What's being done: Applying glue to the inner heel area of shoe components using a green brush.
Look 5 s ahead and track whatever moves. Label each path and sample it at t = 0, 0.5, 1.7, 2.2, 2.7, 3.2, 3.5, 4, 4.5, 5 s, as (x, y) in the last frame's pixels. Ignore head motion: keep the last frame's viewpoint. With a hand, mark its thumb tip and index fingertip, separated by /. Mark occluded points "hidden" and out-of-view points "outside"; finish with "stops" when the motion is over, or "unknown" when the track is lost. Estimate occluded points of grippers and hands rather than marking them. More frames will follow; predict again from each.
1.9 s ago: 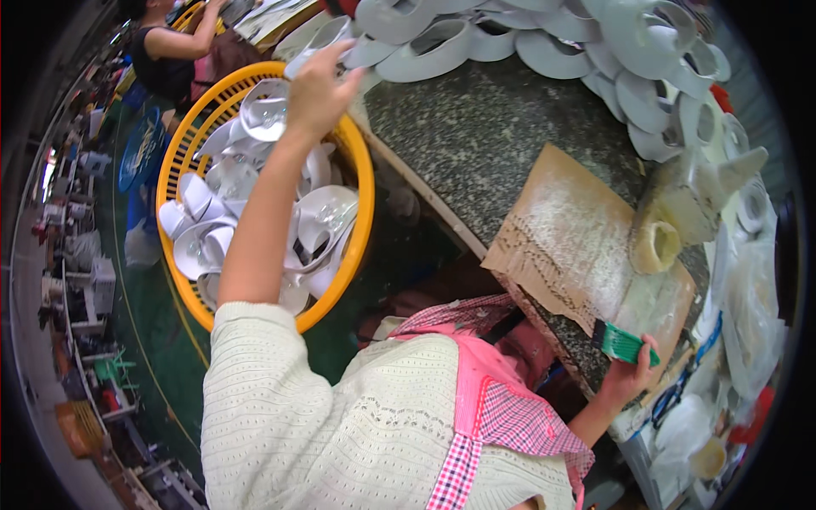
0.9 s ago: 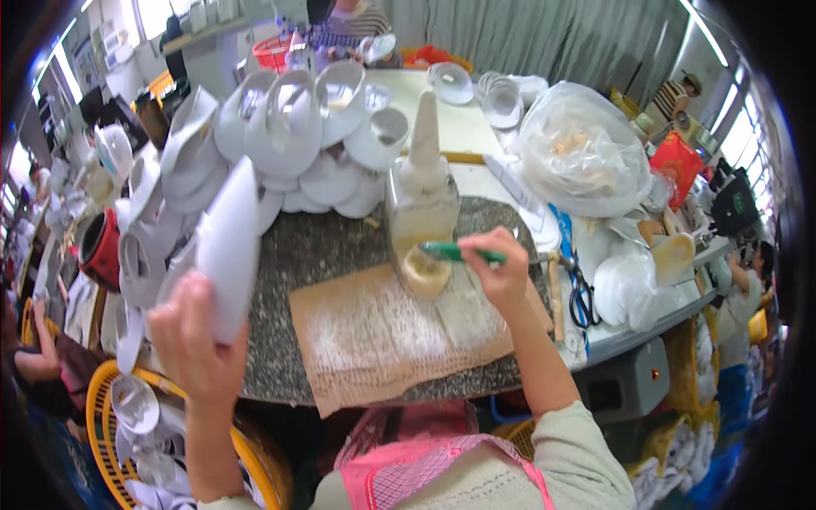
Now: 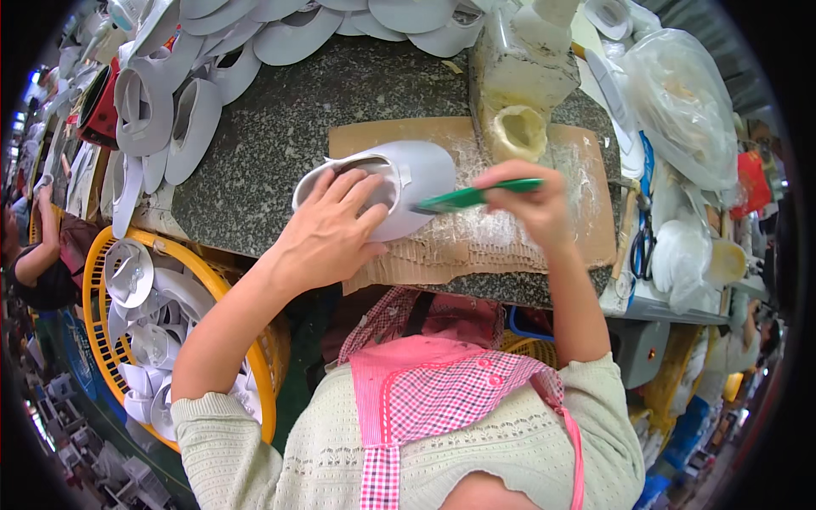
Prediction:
green glue brush: (472, 196) (443, 149) (456, 214) (499, 209) (603, 170) (525, 170) (527, 158) (510, 221) (418, 221) (468, 192)
white shoe upper: (380, 189) (384, 188) (359, 158) (361, 172) (380, 165) (406, 169) (416, 171) (409, 146) (382, 164) (383, 172)
left hand: (373, 244)/(374, 210) (369, 243)/(376, 221) (310, 144)/(363, 149) (329, 134)/(372, 150) (370, 249)/(398, 212) (396, 137)/(408, 127) (329, 110)/(414, 126) (445, 182)/(433, 153) (315, 200)/(322, 195) (321, 217)/(320, 210)
right hand: (487, 193)/(480, 182) (443, 156)/(433, 145) (473, 190)/(470, 173) (512, 215)/(514, 203) (608, 181)/(611, 170) (526, 185)/(541, 168) (523, 191)/(528, 177) (517, 226)/(519, 216) (427, 230)/(421, 217) (480, 195)/(475, 184)

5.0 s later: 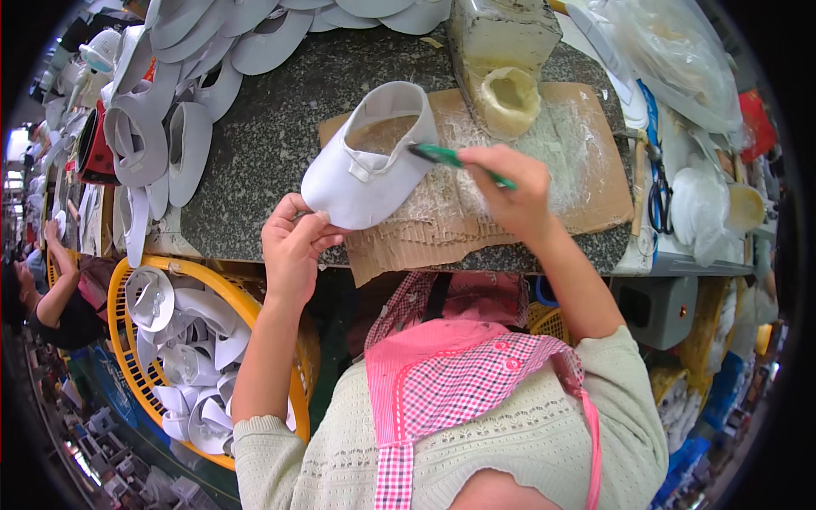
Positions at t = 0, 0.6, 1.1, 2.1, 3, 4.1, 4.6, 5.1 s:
green glue brush: (459, 162) (572, 124) (598, 138) (539, 141) (403, 189) (424, 212) (514, 190) (516, 198)
white shoe upper: (372, 158) (421, 120) (373, 120) (399, 151) (395, 174) (392, 182) (372, 145) hidden
left hand: (319, 213)/(317, 206) (380, 146)/(399, 113) (272, 132)/(277, 106) (430, 240)/(436, 223) (379, 257)/(392, 229) (383, 262)/(390, 241) (347, 189)/(347, 177) (73, 65)/(73, 62)
right hand: (472, 163)/(463, 152) (589, 131)/(588, 117) (597, 134)/(598, 123) (582, 130)/(573, 119) (420, 189)/(407, 180) (440, 213)/(426, 216) (538, 160)/(528, 149) (540, 175)/(532, 168)

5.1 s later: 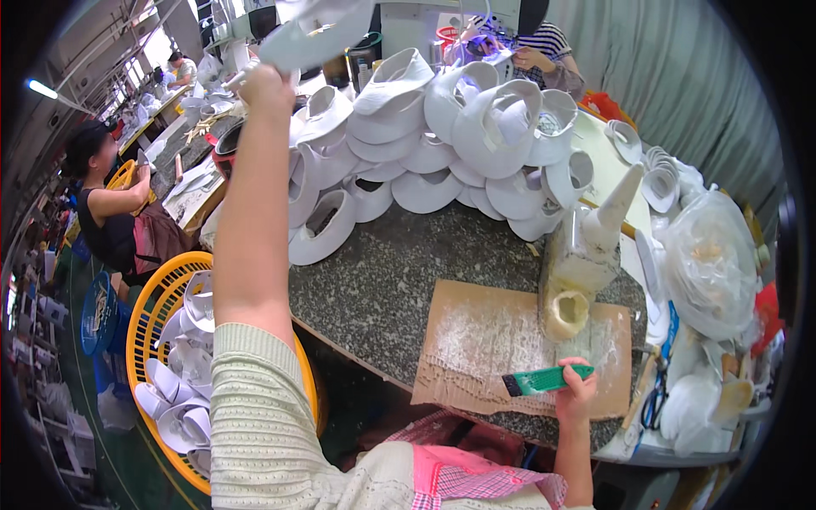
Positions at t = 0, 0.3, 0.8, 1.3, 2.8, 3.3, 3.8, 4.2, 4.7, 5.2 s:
green glue brush: (546, 380) (544, 378) (551, 379) (516, 390) (600, 348) (570, 331) (520, 367) (517, 381) (524, 330) (496, 317)
white shoe upper: (319, 31) (315, 97) hidden hidden hidden hidden hidden hidden hidden hidden
white shoe upper: (200, 301) (200, 301) (200, 301) (205, 307) (459, 332) (457, 336) (462, 349) (464, 351) (443, 323) (435, 317)
left hand: (283, 72)/(282, 68) (273, 118)/(259, 109) (198, 209)/(193, 204) (176, 274)/(165, 276) (419, 373)/(438, 355) (418, 393)/(439, 379) (443, 385)/(440, 369) (440, 386)/(438, 375) (457, 361)/(457, 339) (389, 303)/(442, 314)
right hand: (567, 368)/(564, 362) (565, 366)/(562, 361) (572, 372)/(570, 363) (538, 378)/(538, 370) (622, 350)/(621, 340) (597, 332)/(594, 318) (523, 367)/(516, 361) (521, 382)/(519, 377) (539, 331)/(538, 316) (505, 318)/(503, 308)

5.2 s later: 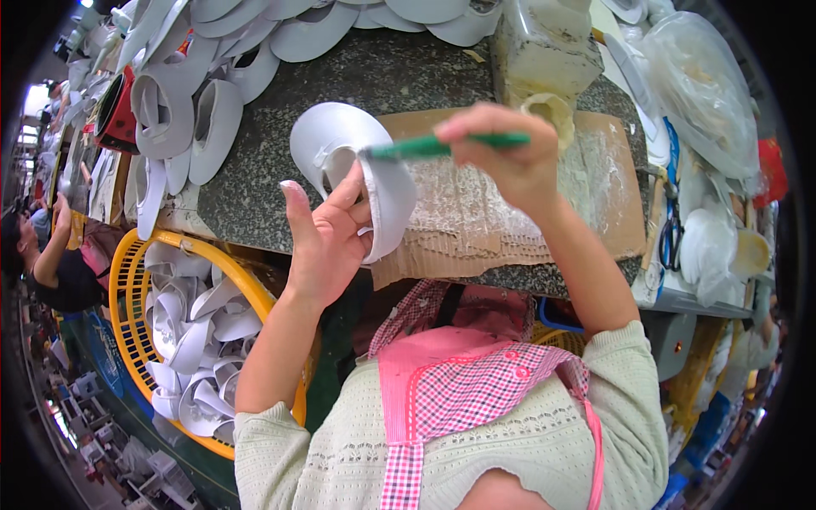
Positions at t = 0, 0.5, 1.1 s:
green glue brush: (440, 145) (568, 132) (543, 173)
white shoe upper: (357, 172) (382, 143) (399, 187)
left hand: (280, 179)/(373, 164) (393, 180)/(371, 178) (427, 194)/(433, 165)
right hand: (455, 143)/(446, 128) (573, 135)/(569, 125) (566, 175)/(566, 160)

